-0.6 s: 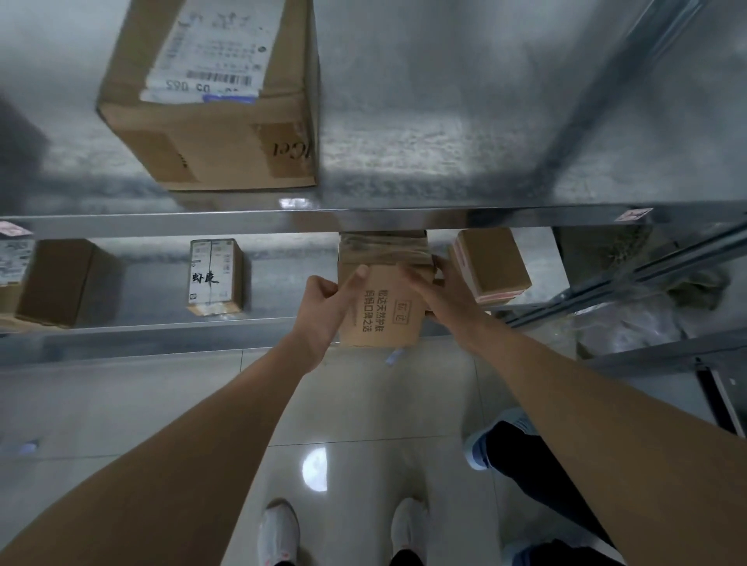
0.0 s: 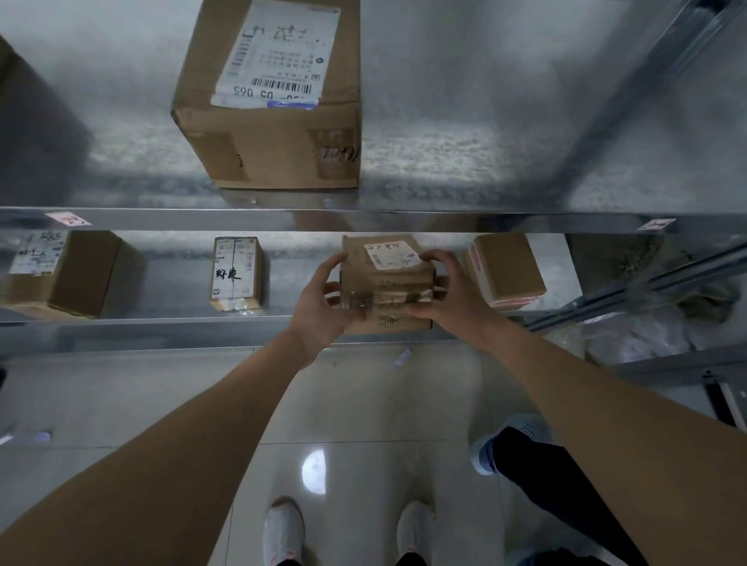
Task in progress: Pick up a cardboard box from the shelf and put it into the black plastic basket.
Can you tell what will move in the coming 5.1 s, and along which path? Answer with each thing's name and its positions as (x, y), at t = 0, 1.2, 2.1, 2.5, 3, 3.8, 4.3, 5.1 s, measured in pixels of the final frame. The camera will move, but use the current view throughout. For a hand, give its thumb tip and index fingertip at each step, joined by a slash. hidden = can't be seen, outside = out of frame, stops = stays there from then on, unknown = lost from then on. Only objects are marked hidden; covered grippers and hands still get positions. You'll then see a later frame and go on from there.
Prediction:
cardboard box with white numbered label: (386, 281) (376, 265) stops
small cardboard box with green label: (507, 270) (507, 270) (521, 270) (518, 268) (517, 273) (511, 315) (511, 346) (369, 336)
left hand: (372, 316)/(352, 256) (369, 291)/(352, 256) (510, 301)/(498, 262) (508, 298)/(499, 260) (504, 308)/(489, 260) (504, 292)/(461, 311) (484, 376)/(471, 304) (327, 403)/(303, 308)
right hand: (403, 313)/(416, 259) (394, 289)/(400, 258) (530, 288)/(541, 260) (521, 289)/(531, 254) (515, 305)/(534, 258) (531, 305)/(527, 322) (512, 393)/(538, 335) (400, 412)/(420, 277)

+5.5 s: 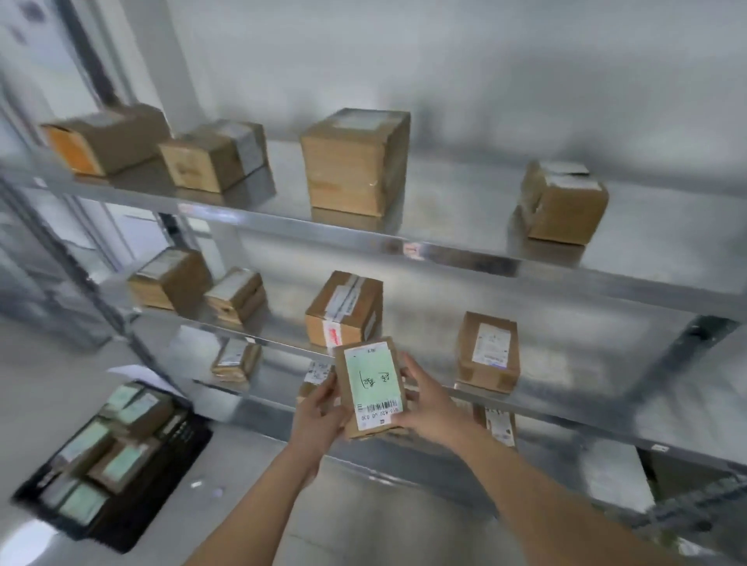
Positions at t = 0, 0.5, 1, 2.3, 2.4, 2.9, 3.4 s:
small cardboard box with green label: (371, 387) outside outside outside outside (40, 440) (85, 449)
left hand: (353, 406)/(337, 373) outside outside outside outside (15, 437)/(34, 427) (35, 461)/(51, 449)
right hand: (392, 423)/(401, 352) outside outside outside/(31, 339) outside/(36, 359) (12, 449)/(73, 430) (60, 459)/(109, 440)

